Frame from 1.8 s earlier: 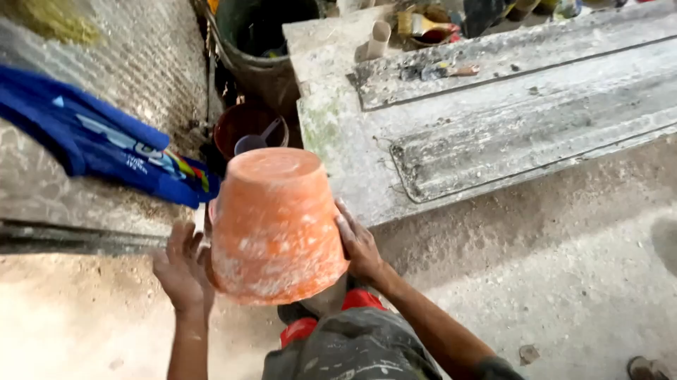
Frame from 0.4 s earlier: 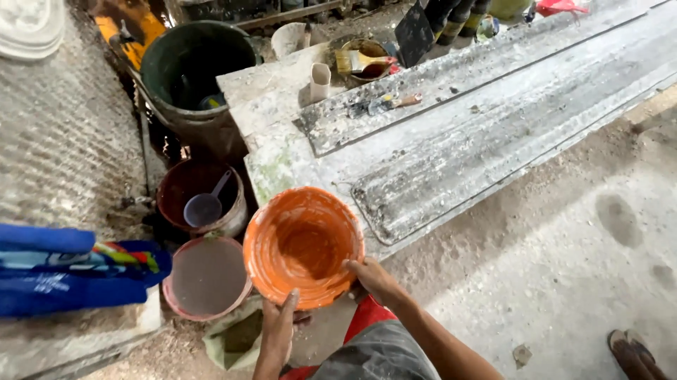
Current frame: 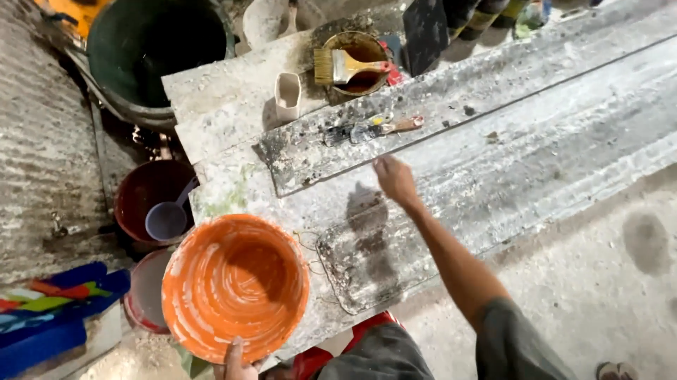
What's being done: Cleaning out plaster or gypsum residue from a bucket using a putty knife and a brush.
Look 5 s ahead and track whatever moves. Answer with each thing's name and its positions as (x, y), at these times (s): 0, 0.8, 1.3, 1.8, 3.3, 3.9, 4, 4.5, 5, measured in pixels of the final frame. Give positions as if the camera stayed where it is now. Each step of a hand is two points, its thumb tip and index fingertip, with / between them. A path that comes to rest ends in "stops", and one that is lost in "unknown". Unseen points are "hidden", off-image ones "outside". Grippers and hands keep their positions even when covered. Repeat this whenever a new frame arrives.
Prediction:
orange plastic bucket: (236, 288) (237, 279) (235, 279) (261, 342) (262, 336) (257, 338) (255, 333) (252, 342) (256, 344)
metal putty knife: (347, 133) (367, 144) (380, 129) (295, 336) (252, 363) (284, 307) (281, 292) (272, 300) (256, 325)
small plaster-caked brush with orange handle: (387, 128) (386, 137) (386, 167) stops
left hand: (239, 344)/(222, 330) (258, 335)/(243, 330) (264, 327)/(269, 317) outside/(231, 338) outside/(227, 348) outside/(212, 343) (228, 379)/(205, 342) outside/(200, 349) outside/(210, 352)
right hand: (375, 161)/(375, 162) (389, 143)/(381, 106) (385, 150)/(389, 148) (304, 359)/(307, 346) outside (283, 324)/(291, 313) (280, 321)/(289, 301) (274, 322)/(274, 319) (253, 351)/(263, 352)

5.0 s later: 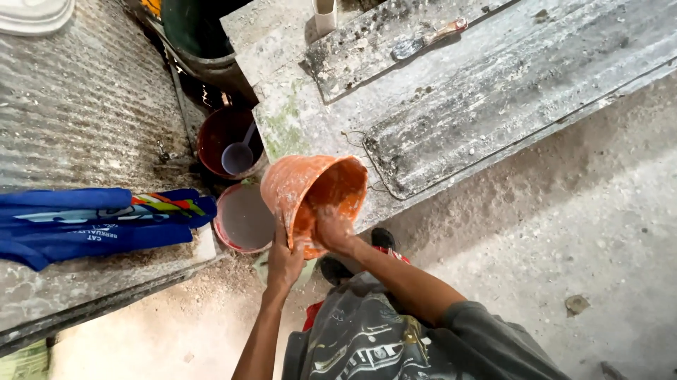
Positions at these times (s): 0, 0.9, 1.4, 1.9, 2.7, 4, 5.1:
orange plastic bucket: (313, 201) (301, 195) (304, 198) (300, 200) (301, 198) (300, 188) (282, 181)
metal putty knife: (314, 209) (306, 241) (338, 207) (344, 209) (330, 230) (345, 213) (339, 206)
left hand: (298, 235)/(277, 207) (298, 248)/(268, 220) (295, 248)/(264, 223) (297, 241)/(270, 229) (298, 232)/(283, 234) (323, 236)/(292, 237) (284, 219)/(280, 226)
right hand: (313, 224)/(322, 227) (309, 238)/(313, 234) (342, 223)/(352, 221) (348, 232)/(356, 230) (344, 245)/(351, 244) (353, 229)/(360, 223) (343, 231)/(353, 229)

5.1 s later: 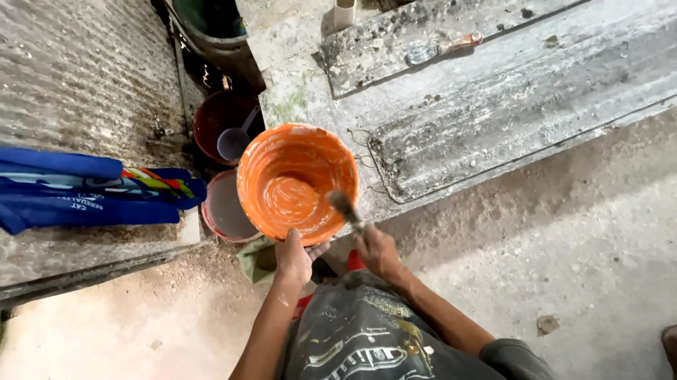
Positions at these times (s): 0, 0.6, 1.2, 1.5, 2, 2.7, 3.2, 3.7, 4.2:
orange plastic bucket: (297, 184) (321, 190) (313, 193) stops
metal putty knife: (349, 214) (331, 234) (342, 215) (341, 224) (341, 218) (324, 234) (347, 191) (324, 211) (308, 232)
left hand: (296, 223)/(288, 229) (319, 241)/(293, 224) (305, 240)/(272, 211) (306, 239)/(276, 209) (305, 239)/(272, 209) stops
right hand: (351, 240)/(361, 239) (348, 254)/(350, 251) (351, 234)/(357, 231) (349, 232)/(356, 239) (342, 233)/(350, 247) (342, 243)/(345, 237) (353, 212)/(353, 206) (334, 222)/(336, 212) (317, 231)/(322, 232)

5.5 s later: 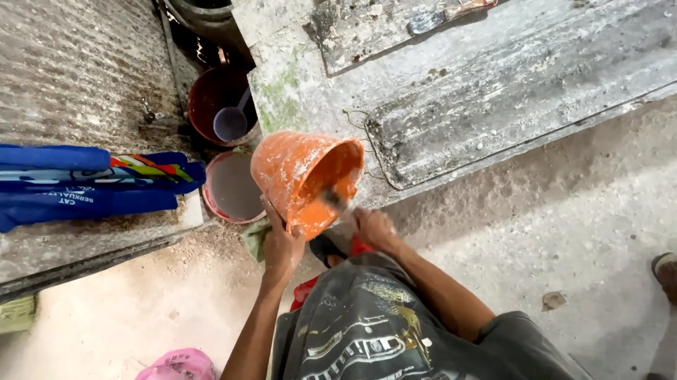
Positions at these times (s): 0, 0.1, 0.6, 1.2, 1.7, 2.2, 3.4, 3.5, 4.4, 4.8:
orange plastic bucket: (307, 182) (306, 182) (308, 180) (308, 179) (307, 178) (302, 186) (320, 168) (320, 164) (322, 177) (328, 176)
metal putty knife: (338, 205) (350, 186) (331, 234) (340, 231) (344, 229) (357, 191) (364, 183) (359, 184) (332, 218) (338, 208)
left hand: (296, 228)/(264, 198) (296, 227)/(263, 199) (299, 229)/(265, 202) (301, 230)/(266, 206) (305, 231)/(268, 205) (316, 244)/(298, 231) (314, 223)/(308, 223) (315, 223)/(307, 220) (319, 228)/(297, 212) (317, 231)/(286, 205)
right hand: (347, 229)/(355, 226) (356, 211)/(362, 212) (350, 246)/(356, 242) (354, 246)/(364, 243) (361, 242)/(373, 245) (365, 214)/(375, 215) (367, 205)/(378, 204) (362, 209)/(372, 207) (346, 229)/(354, 227) (351, 219)/(357, 214)

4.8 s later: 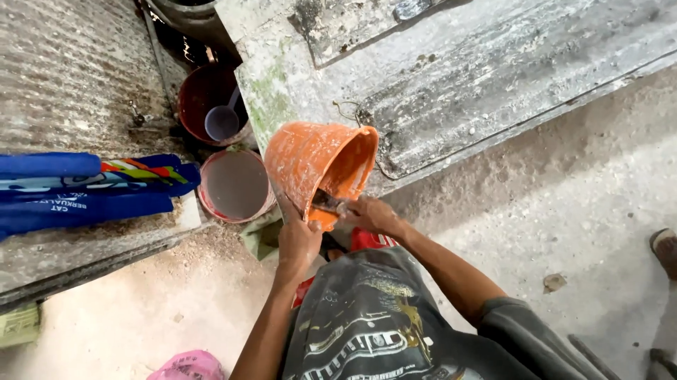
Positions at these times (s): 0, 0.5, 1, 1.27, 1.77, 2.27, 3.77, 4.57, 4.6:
orange plastic bucket: (320, 171) (320, 174) (317, 173) (316, 174) (313, 182) (312, 177) (331, 180) (338, 191) (340, 190)
metal putty knife: (332, 204) (357, 184) (320, 213) (332, 186) (318, 195) (331, 164) (330, 182) (324, 193) (328, 188)
left hand: (312, 227)/(280, 202) (312, 226)/(276, 194) (310, 227)/(273, 196) (311, 225)/(274, 198) (305, 225)/(270, 200) (301, 223)/(266, 198) (287, 200)/(283, 163) (295, 198)/(290, 162) (298, 200)/(293, 163)
right hand: (346, 214)/(351, 209) (356, 208)/(356, 200) (322, 215)/(327, 207) (340, 202)/(334, 186) (325, 204)/(326, 196) (335, 181)/(335, 173) (331, 182)/(334, 176) (327, 199)/(338, 198) (326, 194)/(340, 193)

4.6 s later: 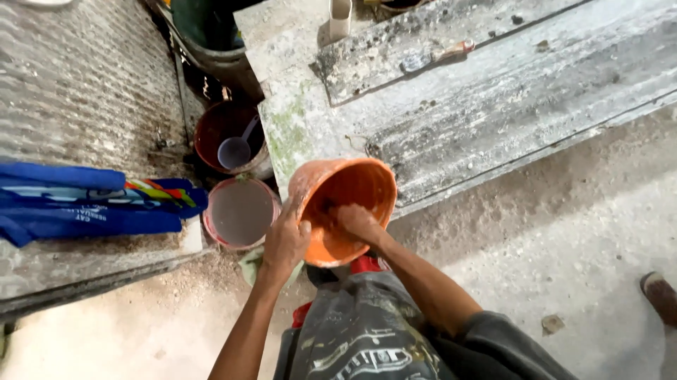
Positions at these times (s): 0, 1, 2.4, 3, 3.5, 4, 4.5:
orange plastic bucket: (343, 211) (328, 215) (322, 216) (321, 211) (316, 209) (317, 210) (311, 209)
metal putty knife: (329, 209) (309, 230) (328, 208) (316, 255) (332, 198) (312, 234) (326, 238)
left hand: (302, 218)/(300, 183) (309, 258)/(283, 222) (304, 258)/(278, 241) (318, 248)/(303, 243) (318, 239)/(280, 234) (314, 240)/(282, 233) (305, 246)/(282, 244)
right hand: (327, 216)/(340, 215) (324, 230)/(319, 227) (333, 229)/(334, 220) (320, 258)/(320, 258) (343, 225)/(337, 205) (315, 241)/(323, 240) (336, 256)/(331, 246)

